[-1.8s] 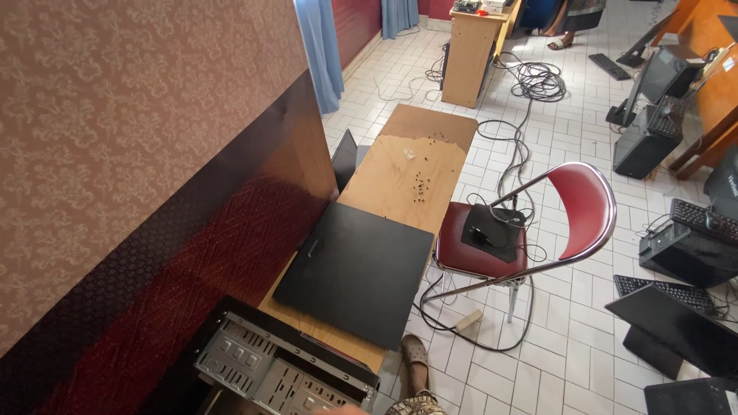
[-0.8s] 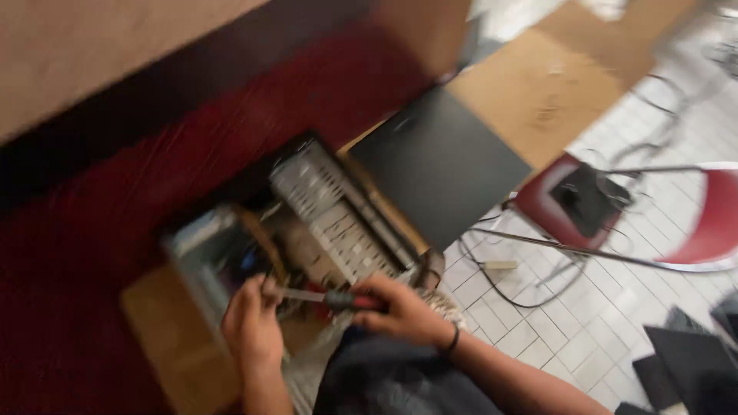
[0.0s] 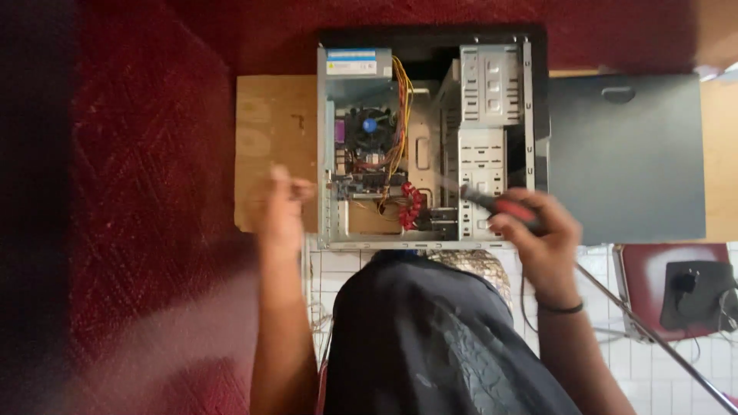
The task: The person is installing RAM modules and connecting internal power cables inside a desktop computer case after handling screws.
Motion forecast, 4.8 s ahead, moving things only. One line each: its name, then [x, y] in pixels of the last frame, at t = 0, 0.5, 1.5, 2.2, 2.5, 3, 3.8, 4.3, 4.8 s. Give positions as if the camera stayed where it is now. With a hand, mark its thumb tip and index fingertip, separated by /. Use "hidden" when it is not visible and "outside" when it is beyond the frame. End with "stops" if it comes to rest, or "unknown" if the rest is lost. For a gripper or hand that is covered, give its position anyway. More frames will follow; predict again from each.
screwdriver with black and red handle: [487, 202] [586, 218] [504, 221] [503, 218] [506, 216] [506, 217] [503, 214] stops
yellow, red and black power cable: [404, 133] [404, 133] [404, 133] [397, 132] stops
left hand: [282, 173]/[284, 177] [300, 207]/[296, 206] [356, 196]/[355, 201] [392, 201]/[383, 203] [393, 183]/[395, 195] [392, 204]/[394, 199] [382, 195]/[379, 209] [393, 212]/[391, 206] [387, 199]/[386, 198]
right hand: [488, 218]/[508, 194] [606, 239]/[628, 232] [583, 207]/[542, 219] [579, 202]/[538, 213] [582, 202]/[541, 211] [580, 204]/[541, 212] [576, 201]/[537, 213] [571, 199]/[535, 211] [567, 201]/[534, 213]

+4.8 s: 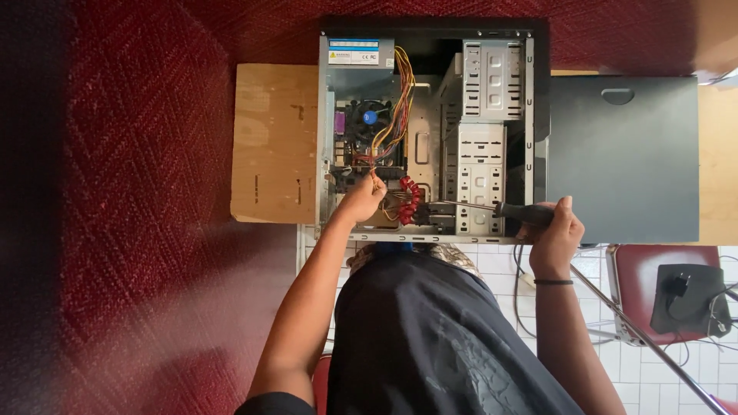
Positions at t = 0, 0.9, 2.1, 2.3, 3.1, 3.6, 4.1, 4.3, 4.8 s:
screwdriver with black and red handle: [498, 209] [499, 206] [514, 199] [514, 199] [517, 199] [513, 202] stops
yellow, red and black power cable: [393, 123] [430, 116] [402, 127] [394, 124] [442, 119] [437, 120] [438, 121] [442, 112] [442, 112]
left hand: [385, 191]/[384, 191] [444, 189]/[440, 167] [391, 213]/[390, 209] [375, 210]/[374, 210] [446, 180]/[447, 184] [441, 183]/[440, 183] [417, 182]/[415, 175] [380, 164]/[374, 156] [354, 148]/[352, 151]
right hand: [566, 197]/[532, 208] [568, 196]/[534, 209] [585, 195]/[551, 206] [584, 195]/[551, 205] [587, 198]/[552, 205] [583, 198]/[550, 206] [578, 198]/[542, 205] stops

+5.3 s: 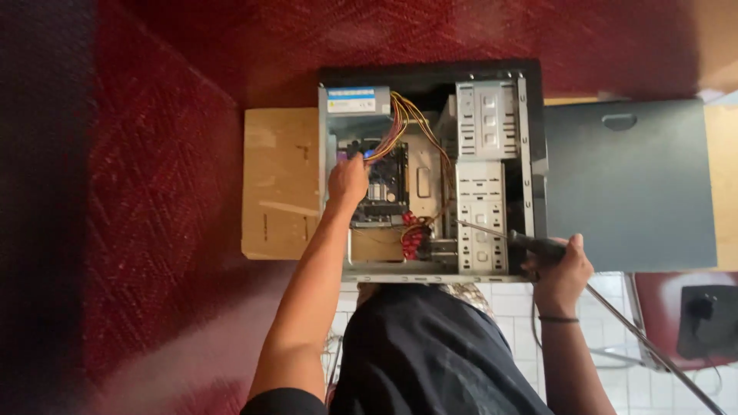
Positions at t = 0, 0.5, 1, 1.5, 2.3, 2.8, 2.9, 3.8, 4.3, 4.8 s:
screwdriver with black and red handle: [512, 237] [509, 241] [604, 202] [572, 200] stops
thick multicolored power cable bundle: [393, 133] [373, 132] [391, 133] [378, 132] stops
left hand: [362, 173]/[361, 168] [346, 149]/[317, 133] [367, 157]/[313, 135] [346, 153]/[317, 145] [336, 144]/[318, 151] stops
right hand: [577, 234]/[548, 242] [576, 237]/[544, 244] [608, 220]/[612, 229] [594, 194]/[595, 195] [412, 144]/[417, 142] [411, 131]/[416, 130] [420, 144]/[422, 142] [420, 216]/[416, 216] [419, 216]/[423, 217] [410, 206]/[402, 203]

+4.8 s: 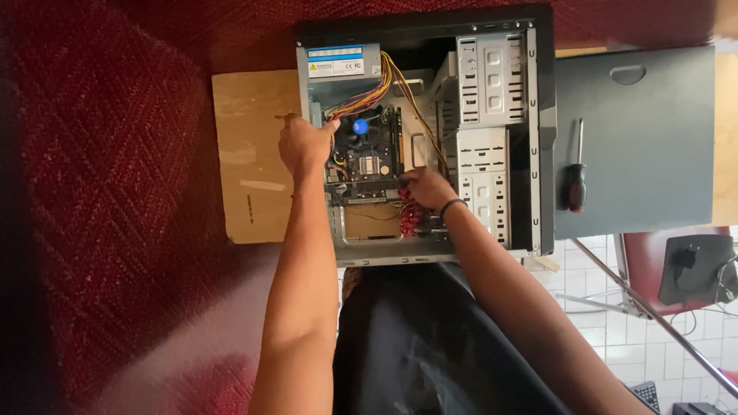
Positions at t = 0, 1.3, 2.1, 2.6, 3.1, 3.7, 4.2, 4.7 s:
green RAM module with white label: hidden [403, 104] [405, 158] [391, 168] [421, 164] [510, 192] [461, 179] [506, 205]
left hand: [332, 125]/[307, 129] [332, 122]/[308, 131] [336, 122]/[305, 124] [332, 123]/[306, 127] [337, 126]/[301, 118] [387, 174]/[389, 175] stops
right hand: [408, 183]/[399, 180] [391, 111]/[399, 105] [396, 163]/[405, 185] [394, 181]/[401, 177] [425, 180]/[426, 175] [501, 195]/[498, 191] [461, 190]/[461, 190] [502, 214]/[502, 217]

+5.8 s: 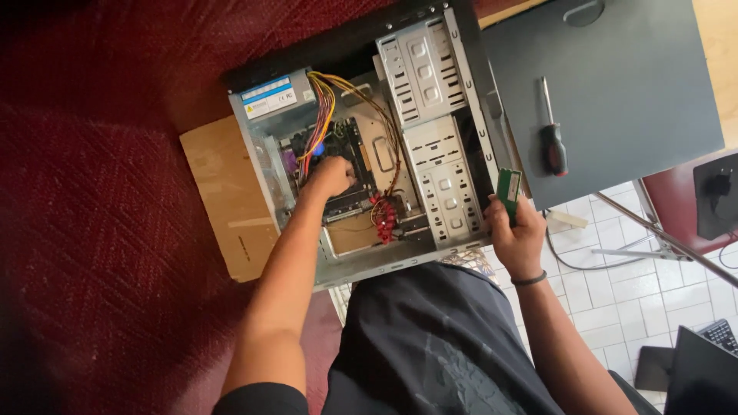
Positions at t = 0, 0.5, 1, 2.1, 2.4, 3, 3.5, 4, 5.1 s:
green RAM module with white label: [507, 197] [508, 196] [507, 196] [479, 224] [457, 251] [474, 267] [445, 235] [460, 243] [464, 287]
green RAM module: hidden hidden [356, 164] [394, 245] [392, 227] [435, 223] [395, 189] [419, 324] [406, 285]
left hand: [353, 178]/[352, 180] [356, 152]/[349, 159] [348, 158]/[350, 161] [409, 239]/[412, 232] [430, 231]/[423, 234] [476, 228]/[467, 242] [438, 195]/[432, 205] [417, 297]/[442, 297] [463, 268]/[468, 276]
right hand: [499, 199]/[491, 204] [500, 200]/[493, 202] [498, 199]/[492, 206] [487, 229]/[491, 231] [511, 241]/[498, 232] [474, 242]/[478, 250] [456, 263]/[462, 268] [500, 197]/[465, 238] [491, 262]/[500, 301]

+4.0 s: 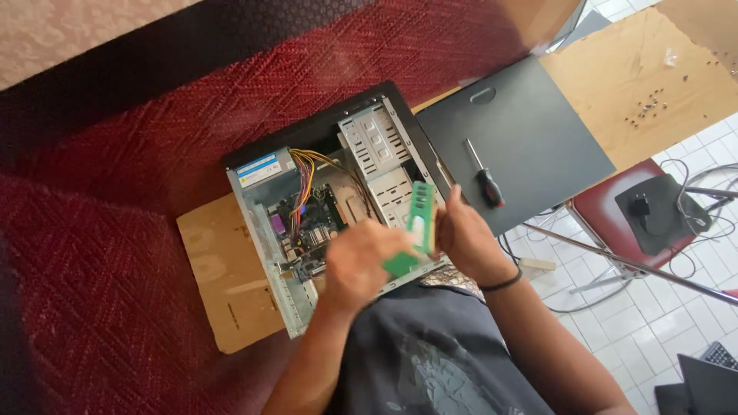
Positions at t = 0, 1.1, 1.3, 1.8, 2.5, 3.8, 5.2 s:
green RAM module with white label: [421, 219] [427, 239] [424, 238] [405, 222] [421, 218] [425, 242] [556, 153]
green RAM module: [398, 264] [384, 242] [379, 240] [354, 225] [368, 220] [384, 238] [465, 241]
left hand: [392, 242]/[411, 241] [421, 217]/[427, 229] [417, 216]/[423, 225] [396, 200]/[400, 208] [412, 199]/[417, 213] [413, 228]/[410, 232] [462, 217]/[464, 240]
right hand: [446, 194]/[430, 231] [441, 217]/[457, 251] [438, 237]/[456, 267] [413, 308]/[438, 326] [520, 233]/[498, 247] [429, 264]/[430, 271] [485, 191]/[488, 221]

